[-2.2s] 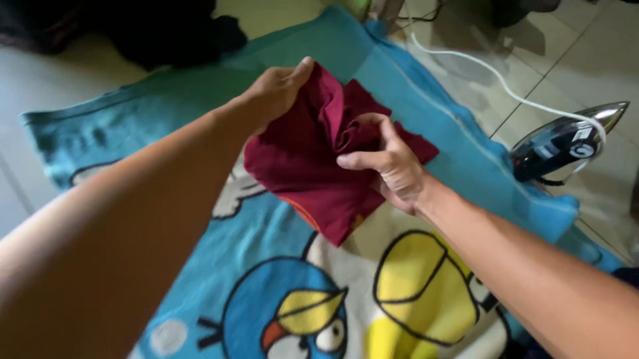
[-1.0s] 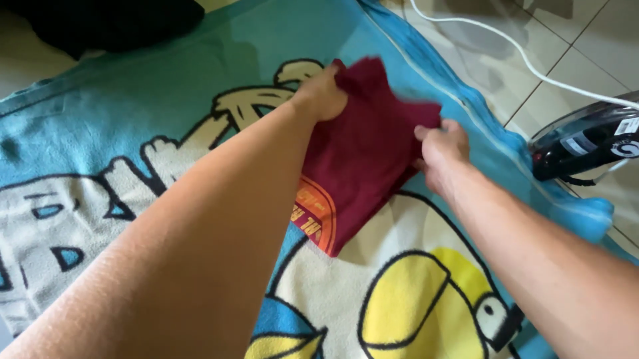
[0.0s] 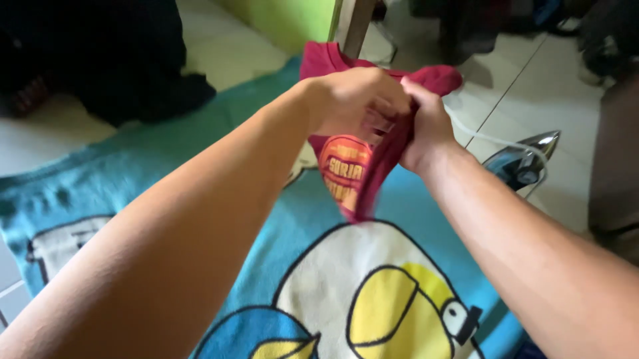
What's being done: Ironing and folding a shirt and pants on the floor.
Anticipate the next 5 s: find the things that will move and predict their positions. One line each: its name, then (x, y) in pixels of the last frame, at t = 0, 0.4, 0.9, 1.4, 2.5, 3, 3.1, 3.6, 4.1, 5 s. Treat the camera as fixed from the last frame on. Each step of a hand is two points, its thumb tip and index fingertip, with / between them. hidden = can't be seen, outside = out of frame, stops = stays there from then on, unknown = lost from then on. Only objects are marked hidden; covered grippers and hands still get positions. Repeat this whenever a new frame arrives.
maroon printed T-shirt: (359, 155) (408, 125) outside outside outside outside outside outside outside hidden
left hand: (405, 101)/(405, 112) (358, 38)/(359, 68) outside/(615, 151) outside outside outside outside outside (559, 229)/(544, 222) outside
right hand: (407, 75)/(379, 87) (461, 93)/(458, 81) outside outside outside outside outside outside outside/(624, 116) outside

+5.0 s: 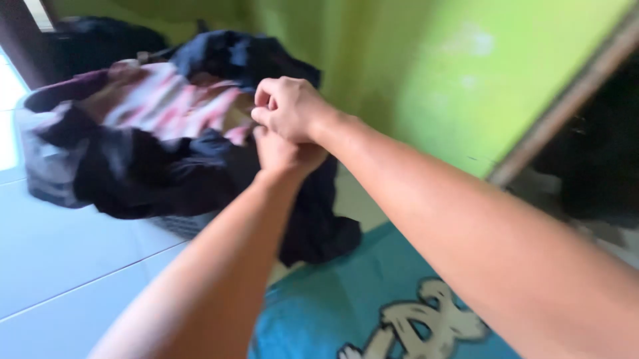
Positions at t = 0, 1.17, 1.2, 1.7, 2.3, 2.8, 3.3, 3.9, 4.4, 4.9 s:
pink plaid shirt: (170, 102) (182, 50) (188, 53) (121, 82) (127, 118) outside (135, 53) (93, 162) (276, 98) (535, 202)
left hand: (301, 128)/(294, 109) (167, 79)/(83, 44) (164, 69)/(80, 33) outside outside unknown
right hand: (258, 111)/(267, 104) outside outside outside outside unknown

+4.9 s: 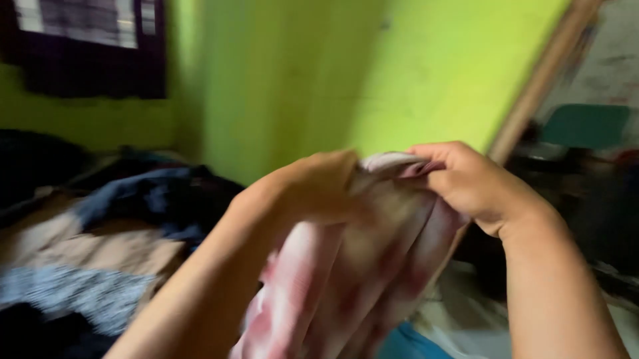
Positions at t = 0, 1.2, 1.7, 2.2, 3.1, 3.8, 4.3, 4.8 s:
pink plaid shirt: (349, 259) outside outside outside outside outside outside outside
left hand: (371, 208)/(359, 191) (582, 277)/(568, 266) (605, 286)/(574, 266) outside outside outside (628, 281)/(604, 237) outside
right hand: (426, 188)/(387, 171) (566, 324)/(540, 279) outside outside outside outside outside outside

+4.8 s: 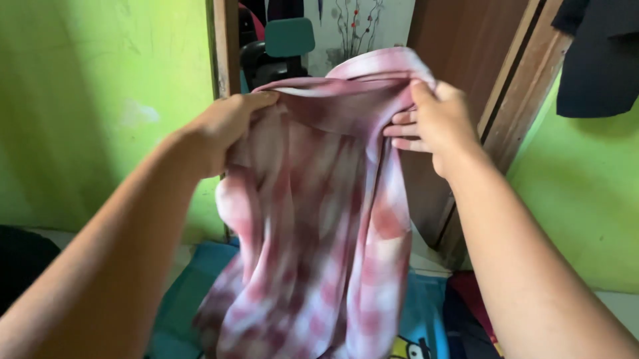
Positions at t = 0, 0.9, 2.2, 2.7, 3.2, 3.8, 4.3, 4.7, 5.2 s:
pink plaid shirt: (319, 209) (309, 181) (298, 346) (296, 330) (292, 318) (288, 311) (287, 314) (280, 310) (287, 316)
left hand: (269, 94)/(279, 113) (217, 40)/(239, 69) (286, 264)/(277, 249) outside/(210, 353) (239, 285)/(236, 299) (223, 338)/(224, 337) (216, 350)/(193, 330) (271, 345)/(271, 338) (289, 273)/(282, 283)
right hand: (413, 82)/(404, 89) (398, 59)/(442, 20) (343, 253)/(346, 239) outside (371, 271)/(372, 273) (362, 328)/(363, 333) (372, 350)/(381, 338) (344, 318)/(358, 295) (319, 289)/(313, 281)

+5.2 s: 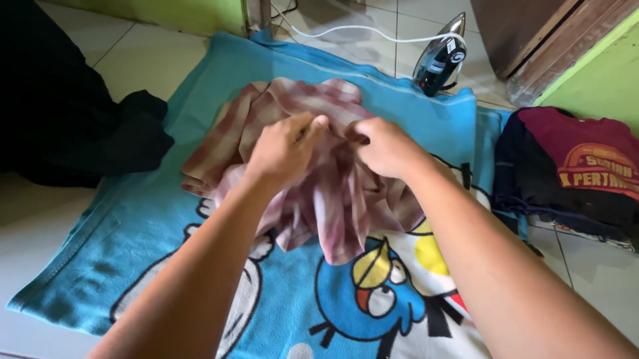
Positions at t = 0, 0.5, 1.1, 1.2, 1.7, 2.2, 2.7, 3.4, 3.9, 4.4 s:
pink plaid shirt: (315, 175) (314, 174) (317, 165) (319, 160) (318, 157) (326, 109) (328, 94) (328, 88) (325, 104) (324, 108)
left hand: (325, 123)/(312, 135) (335, 127)/(321, 140) (307, 128)/(295, 112) (306, 162)/(296, 128) (279, 117)/(276, 85) (164, 37)/(166, 29) outside outside outside outside/(93, 2)
right hand: (355, 149)/(347, 140) (342, 156)/(325, 137) (355, 114)/(353, 113) (348, 119)/(350, 111) (403, 125)/(399, 112) (511, 43)/(501, 37) (562, 33)/(540, 31) outside (554, 13)/(533, 23) (585, 10)/(572, 4)

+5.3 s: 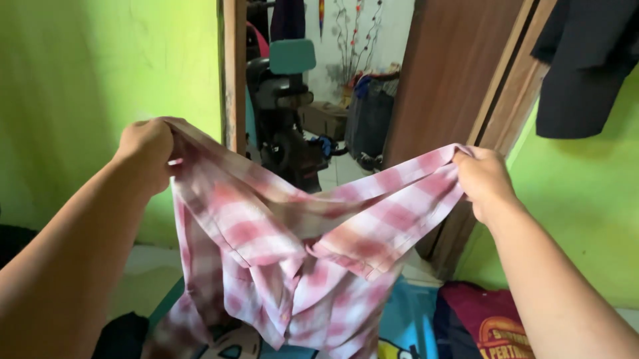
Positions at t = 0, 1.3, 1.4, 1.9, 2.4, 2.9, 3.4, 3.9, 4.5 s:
pink plaid shirt: (300, 259) (317, 243) (318, 233) (323, 190) (325, 186) (325, 216) (321, 186) (308, 236) (293, 318)
left hand: (165, 129)/(183, 129) (181, 103)/(200, 112) (181, 96)/(203, 105) (184, 32)/(195, 36) (176, 8)/(191, 20) (200, 73)/(214, 76) (196, 30)/(210, 37) (157, 177)/(172, 181) outside
right hand: (453, 153)/(443, 157) (481, 144)/(464, 143) (484, 134)/(471, 132) (498, 71)/(485, 70) (496, 61)/(493, 56) (469, 110)/(463, 111) (477, 80)/(473, 75) (459, 203)/(453, 203) outside

